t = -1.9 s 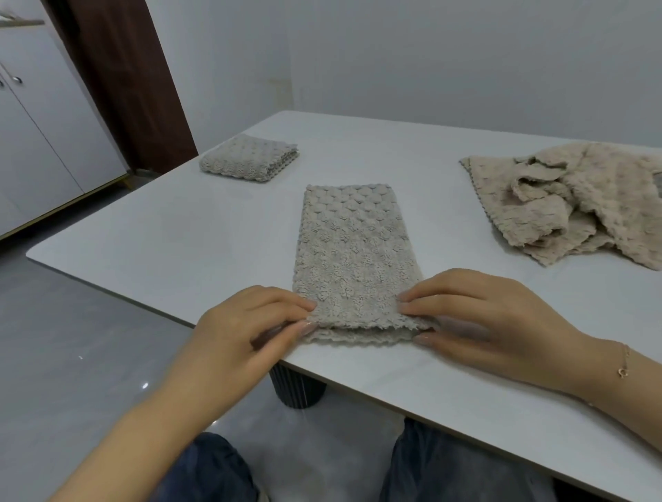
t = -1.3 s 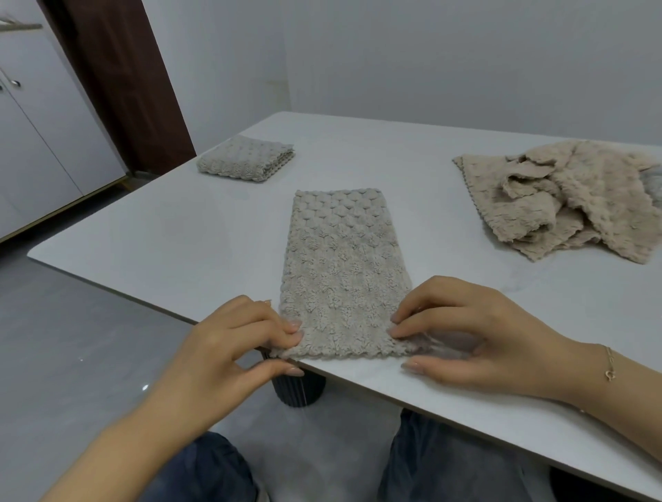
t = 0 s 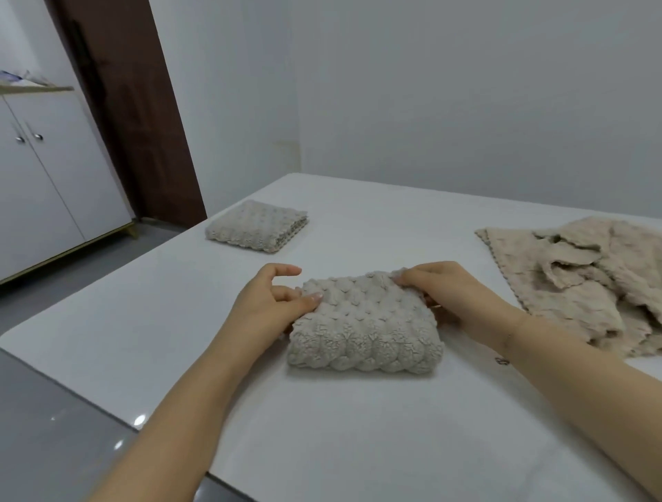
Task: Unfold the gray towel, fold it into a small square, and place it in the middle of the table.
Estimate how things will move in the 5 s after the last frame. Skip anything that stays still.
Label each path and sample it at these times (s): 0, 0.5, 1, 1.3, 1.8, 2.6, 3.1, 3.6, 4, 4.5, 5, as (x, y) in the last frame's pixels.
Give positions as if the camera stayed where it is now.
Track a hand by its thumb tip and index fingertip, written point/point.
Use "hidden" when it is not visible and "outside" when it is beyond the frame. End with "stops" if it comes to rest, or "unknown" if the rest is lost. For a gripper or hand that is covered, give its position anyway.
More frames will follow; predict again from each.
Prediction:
left hand: (323, 292)/(305, 269) (305, 286)/(290, 263) (387, 316)/(383, 279) (390, 327)/(382, 280) (301, 336)/(284, 319) (315, 335)/(298, 312) (310, 341)/(301, 334) (317, 336)/(297, 369) (315, 345)/(288, 360) (350, 329)/(346, 290) (309, 321)/(303, 290)
right hand: (388, 277)/(391, 286) (399, 263)/(401, 269) (416, 333)/(416, 310) (421, 354)/(421, 322) (386, 314)/(366, 286) (349, 328)/(328, 300) (362, 308)/(334, 298) (351, 334)/(332, 300) (361, 333)/(347, 288) (388, 340)/(369, 296) (408, 285)/(423, 314)

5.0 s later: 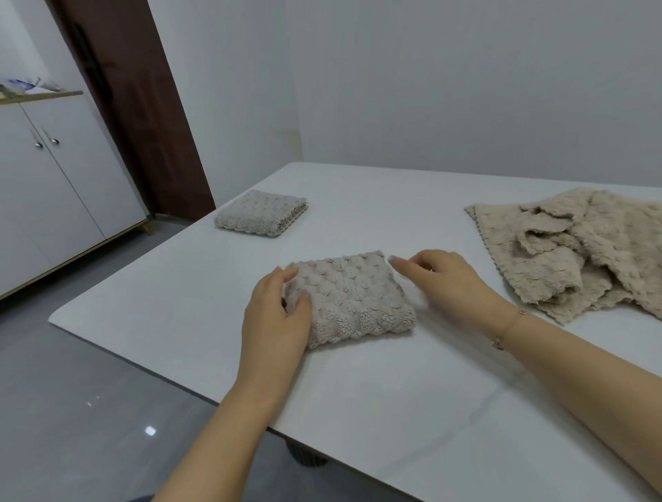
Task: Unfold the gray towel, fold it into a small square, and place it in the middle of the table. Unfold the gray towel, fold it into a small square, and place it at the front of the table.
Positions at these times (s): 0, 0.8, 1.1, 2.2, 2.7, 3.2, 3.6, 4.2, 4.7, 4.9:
gray dimpled towel: (350, 298) (385, 235) (404, 191) (387, 180) stops
beige towel: (614, 238) (614, 238) (614, 238) (614, 238) (614, 238) (614, 238) (614, 238) (596, 260) (560, 230) (555, 223)
left hand: (304, 291)/(300, 265) (336, 229)/(334, 212) (353, 205)/(350, 201) (362, 215)/(357, 205) (361, 215)/(356, 204) (362, 215)/(357, 206) (403, 211)/(395, 192) (642, 246)/(629, 220) (611, 263)/(594, 232) (594, 250)/(578, 223)
right hand: (391, 257)/(406, 282) (392, 209)/(400, 207) (410, 168)/(408, 176) (395, 165)/(409, 163) (399, 173)/(415, 177) (419, 163)/(437, 155) (477, 198)/(477, 158) outside/(650, 196) outside outside

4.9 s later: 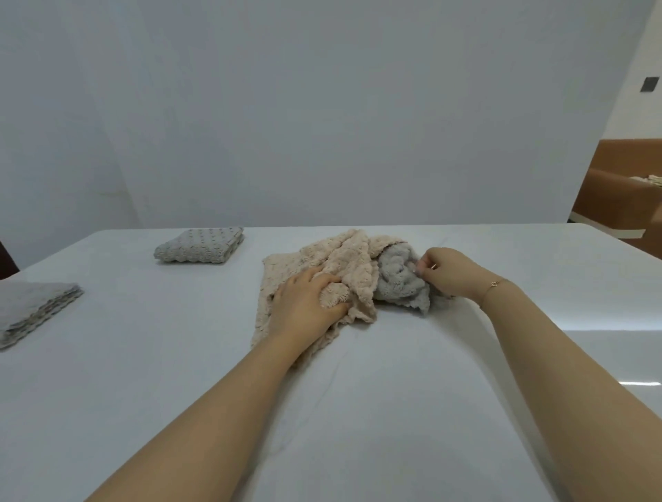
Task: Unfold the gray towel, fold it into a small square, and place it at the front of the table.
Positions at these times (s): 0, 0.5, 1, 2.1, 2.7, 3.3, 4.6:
gray checker-textured towel: (407, 277) (396, 197) (239, 287) (105, 367) (127, 365) (112, 386) (78, 399)
beige towel: (346, 269) (351, 283) (295, 287) stops
left hand: (351, 300)/(341, 275) (329, 297)/(331, 269) (181, 260)/(224, 266) (51, 322)/(57, 322) (46, 334)/(43, 324) (60, 368)/(49, 358) outside
right hand: (419, 268)/(422, 276) (430, 183)/(425, 189) (272, 255)/(272, 261) (121, 320)/(151, 317) (161, 279)/(180, 276) (162, 306)/(167, 299) (193, 346)/(204, 342)

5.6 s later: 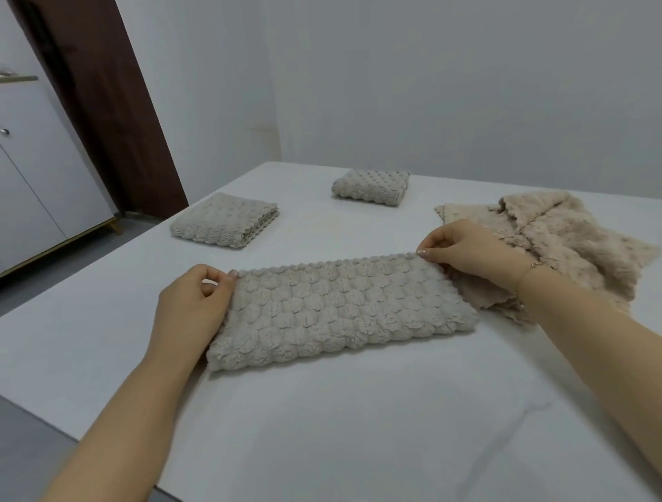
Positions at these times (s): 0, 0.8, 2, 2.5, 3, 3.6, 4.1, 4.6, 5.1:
gray checker-textured towel: (339, 307) (338, 305) (330, 312) (347, 317) (347, 315) (306, 337) (311, 365) (310, 374) (308, 399)
left hand: (234, 268)/(233, 282) (235, 256)/(225, 250) (258, 294)/(263, 286) (345, 270)/(334, 276) (338, 266)/(330, 272) (298, 282)/(275, 293) (244, 340)/(241, 310) outside/(297, 434) outside/(271, 494)
right hand: (417, 251)/(416, 258) (411, 227)/(409, 212) (384, 277)/(387, 258) (417, 261)/(433, 268) (413, 252)/(424, 254) (378, 290)/(379, 296) (367, 325)/(350, 305) outside/(343, 469) outside

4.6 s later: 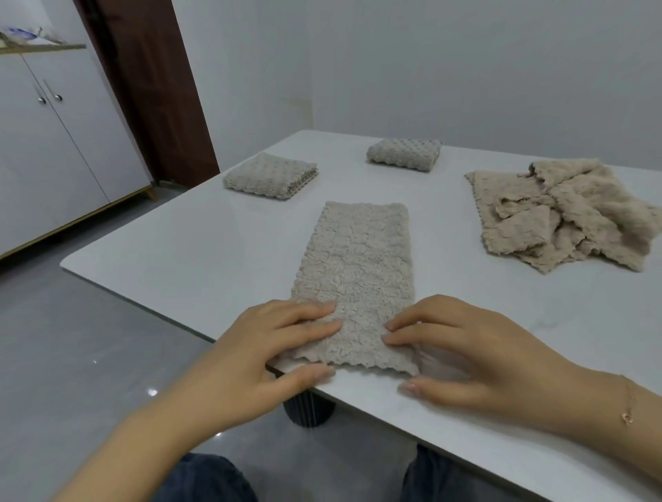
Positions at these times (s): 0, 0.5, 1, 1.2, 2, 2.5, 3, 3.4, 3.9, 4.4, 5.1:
gray checker-textured towel: (357, 282) (357, 295) (360, 294) (359, 294) (363, 272) (361, 256) (361, 256) (365, 249) (360, 257) (362, 253) (365, 260)
left hand: (332, 372)/(346, 322) (319, 385)/(329, 355) (336, 325)/(321, 307) (336, 323)/(325, 309) (325, 242)/(311, 241) (338, 213)/(325, 212) (310, 198)/(299, 198) (308, 227)/(303, 228) (325, 256)/(313, 247) (337, 254)/(315, 256) (333, 249)/(321, 239)
right hand: (403, 386)/(383, 345) (412, 361)/(413, 373) (409, 363)/(400, 326) (409, 348)/(414, 331) (412, 240)/(409, 214) (392, 217)/(389, 218) (391, 214)/(397, 209) (396, 212)/(380, 206) (374, 253)/(356, 235) (408, 270)/(416, 279) (437, 264)/(427, 267)

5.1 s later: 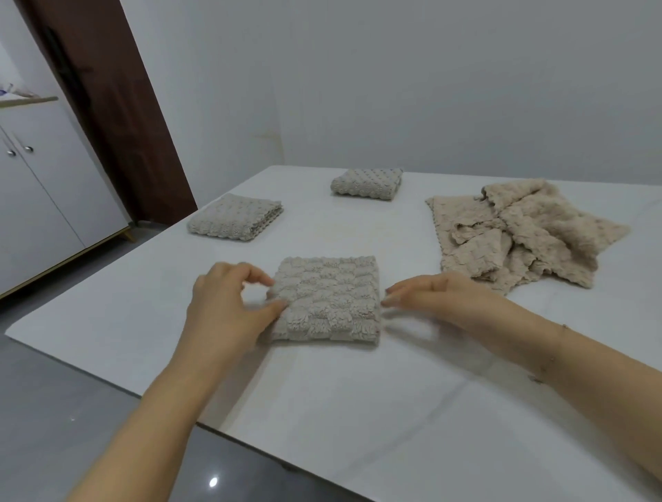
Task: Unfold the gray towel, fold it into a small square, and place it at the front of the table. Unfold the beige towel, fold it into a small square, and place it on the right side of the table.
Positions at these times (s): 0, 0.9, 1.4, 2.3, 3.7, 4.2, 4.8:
gray checker-textured towel: (326, 299) (316, 303) (318, 308) (284, 339) (312, 325) stops
beige towel: (546, 226) (546, 226) (546, 226) (546, 226) (528, 233) (557, 236) (630, 237)
left hand: (287, 295)/(275, 286) (369, 301)/(359, 257) (269, 285)/(267, 293) (236, 309)/(228, 276) (531, 234)/(507, 213) (527, 228)/(517, 221) (510, 247)/(497, 225)
right hand: (390, 303)/(381, 305) (398, 308)/(384, 286) (359, 261)/(380, 292) (335, 286)/(342, 286) (556, 245)/(549, 228) outside outside

